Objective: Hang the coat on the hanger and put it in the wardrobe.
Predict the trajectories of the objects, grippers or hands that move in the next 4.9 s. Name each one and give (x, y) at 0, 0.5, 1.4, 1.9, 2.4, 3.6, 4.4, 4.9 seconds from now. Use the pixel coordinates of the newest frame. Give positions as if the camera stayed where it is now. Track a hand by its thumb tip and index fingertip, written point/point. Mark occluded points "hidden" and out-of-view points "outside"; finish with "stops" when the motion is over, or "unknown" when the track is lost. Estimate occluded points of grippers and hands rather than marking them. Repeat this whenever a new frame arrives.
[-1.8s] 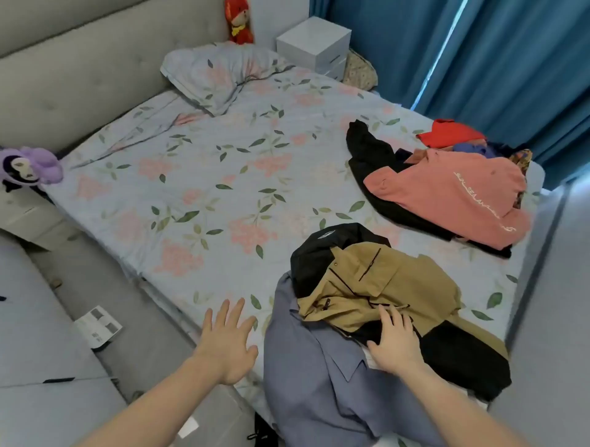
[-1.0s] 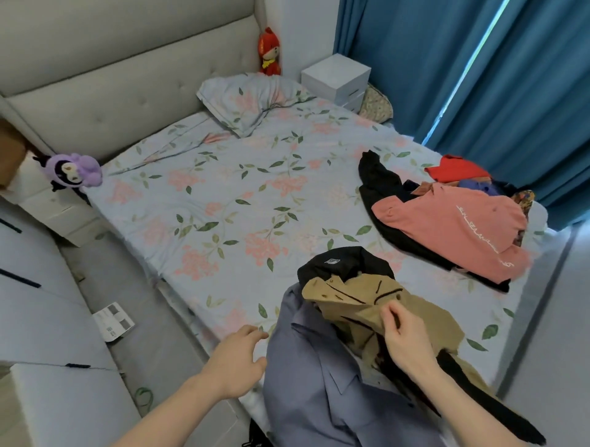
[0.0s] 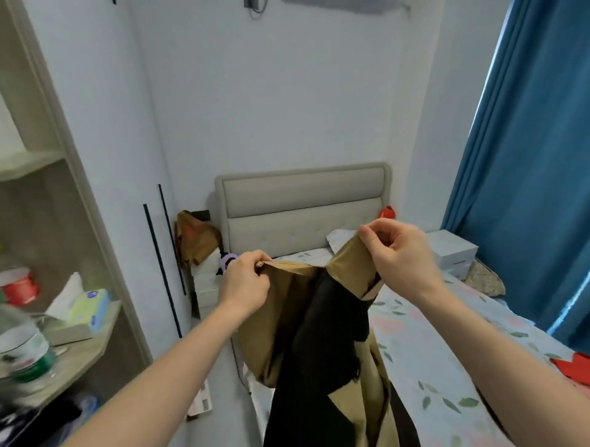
khaki and black coat: (323, 346) (237, 330) (252, 251) (242, 233) (236, 224) (245, 228) (239, 220) (233, 220)
wardrobe door with black handle: (134, 175) (134, 175) (134, 175) (134, 175) (138, 172) (162, 157) (185, 165) (187, 165)
left hand: (262, 276)/(276, 267) (263, 281)/(249, 266) (224, 218)/(227, 221) (188, 217)/(190, 217) (160, 227)/(159, 228) (185, 220)/(187, 220) (217, 205)/(218, 207) (220, 210)/(224, 211)
right hand: (360, 225)/(355, 236) (255, 218)/(254, 234) (265, 229)/(267, 236) (243, 207)/(239, 213) (235, 204)/(236, 210) (251, 205)/(253, 211) (246, 204)/(245, 207) (240, 203)/(239, 207)

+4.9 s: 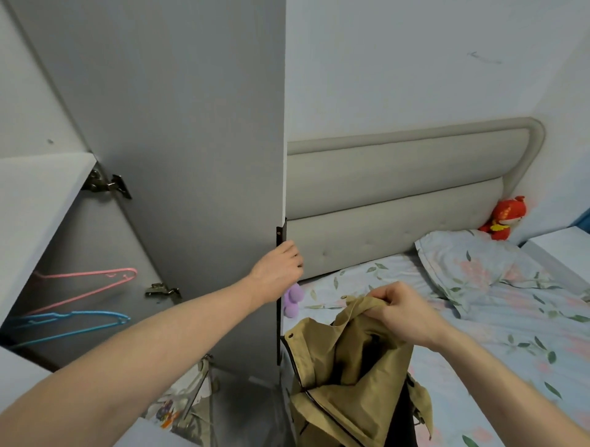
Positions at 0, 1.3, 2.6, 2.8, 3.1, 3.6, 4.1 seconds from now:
khaki and black coat: (353, 378) (286, 446) (201, 434) (200, 431) (208, 437) outside (276, 419)
wardrobe door with black handle: (203, 175) (190, 177) stops
blue plastic hanger: (69, 324) (69, 324) (70, 326) (66, 322) (79, 319) (194, 311) (347, 295)
left hand: (284, 274)/(292, 273) (220, 397)/(197, 423) (149, 402)/(137, 432) (151, 401)/(139, 435) (149, 405)/(138, 431) (167, 390)/(155, 418) (219, 330)/(211, 357)
right hand: (361, 306)/(360, 320) (311, 357)/(318, 363) (94, 325)/(97, 331) (99, 317)/(95, 330) (128, 311)/(122, 322) (278, 312)/(266, 306) (404, 341)/(395, 333)

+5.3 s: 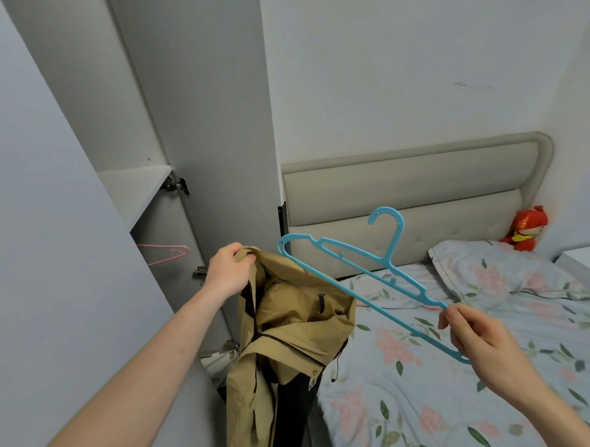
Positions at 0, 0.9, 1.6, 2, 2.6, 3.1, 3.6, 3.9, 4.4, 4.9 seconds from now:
khaki and black coat: (286, 341) (288, 325) (319, 321) (329, 327) (329, 326) (314, 315) (313, 294) (315, 304) (322, 321) (357, 325)
blue plastic hanger: (373, 278) (420, 304) (401, 284) (403, 276) (417, 292) (423, 262) (418, 204) (376, 195) (382, 244) (363, 171)
left hand: (251, 252)/(250, 262) (249, 216)/(248, 226) (302, 190)/(303, 201) (342, 196)/(337, 207) (389, 245)/(378, 232) (319, 204)/(300, 215) (314, 172)/(293, 186) (286, 187)/(269, 205) (306, 227)/(282, 238) (297, 224)/(286, 244)
right hand: (451, 311)/(442, 330) (471, 316)/(463, 337) (409, 289)/(411, 303) (391, 281)/(395, 302) (398, 302)/(395, 316) (452, 274)/(429, 274) (401, 285)/(398, 294) (458, 245)/(453, 248) (472, 222)/(460, 212) (384, 265)/(365, 263)

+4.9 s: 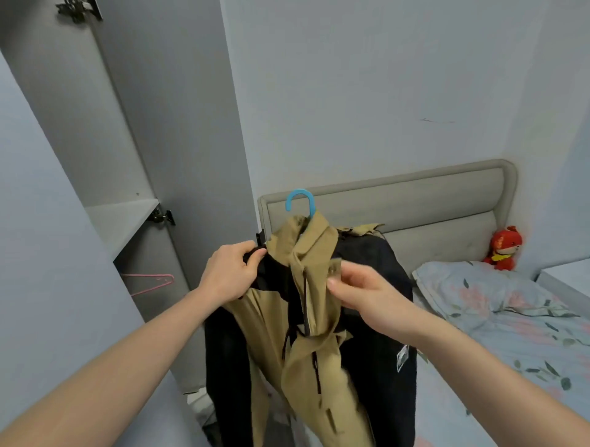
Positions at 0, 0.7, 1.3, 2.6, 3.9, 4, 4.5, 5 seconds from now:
khaki and black coat: (309, 336) (292, 317) (295, 339) (279, 357) (273, 338) (264, 331) (232, 341) (210, 325)
blue plastic hanger: (302, 201) (324, 228) (301, 247) (260, 262) (252, 275) (244, 272) (212, 280) (183, 277)
left hand: (262, 249)/(251, 266) (252, 228)/(243, 243) (270, 250)/(261, 235) (236, 289)/(239, 287) (170, 226)/(169, 220) (153, 227)/(152, 218) (127, 236)/(124, 241) (128, 229)/(126, 229)
right hand: (325, 280)/(308, 278) (349, 239)/(342, 231) (325, 245)/(316, 245) (293, 285)/(290, 275) (274, 291)/(282, 298) (266, 289)/(273, 294) (235, 293)/(243, 299) (207, 287)/(215, 291)

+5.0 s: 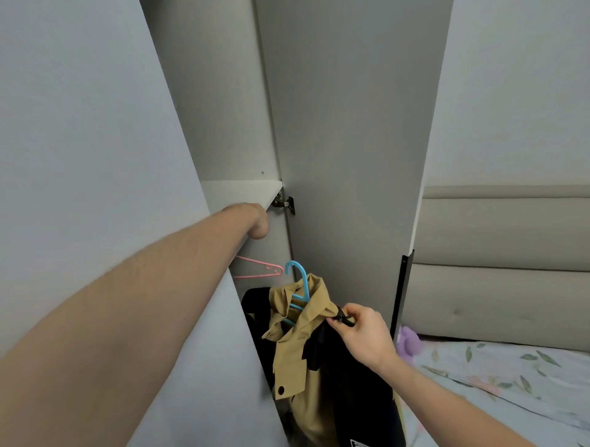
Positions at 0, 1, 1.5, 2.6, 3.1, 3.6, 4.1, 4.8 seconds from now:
khaki and black coat: (323, 364) (273, 336) (270, 347) stops
pink plastic hanger: (256, 268) (256, 268) (256, 268) (246, 267) (247, 274) (260, 254) (273, 252) (316, 277)
left hand: (250, 225)/(248, 222) (256, 207)/(255, 203) (253, 206)/(251, 209) (248, 207)/(252, 209) (250, 204)/(255, 205) (250, 208)/(253, 208) (259, 215)/(258, 210) (274, 232)/(258, 201)
right hand: (328, 317)/(337, 326) (250, 276)/(251, 277) (230, 280)/(228, 278) (258, 270)/(259, 264) (270, 272)/(267, 276) (283, 256)/(281, 262) (307, 265)/(300, 268) (358, 303)/(347, 304)

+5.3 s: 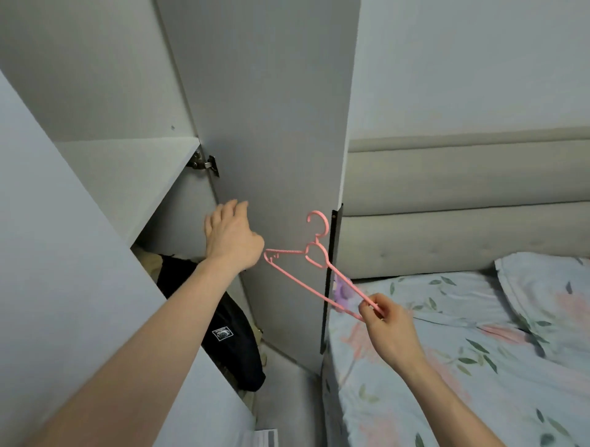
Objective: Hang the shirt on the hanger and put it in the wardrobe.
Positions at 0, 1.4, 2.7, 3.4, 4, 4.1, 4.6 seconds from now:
pink plastic hanger: (315, 272) outside hidden hidden hidden hidden hidden
left hand: (249, 236)/(241, 202) outside unknown

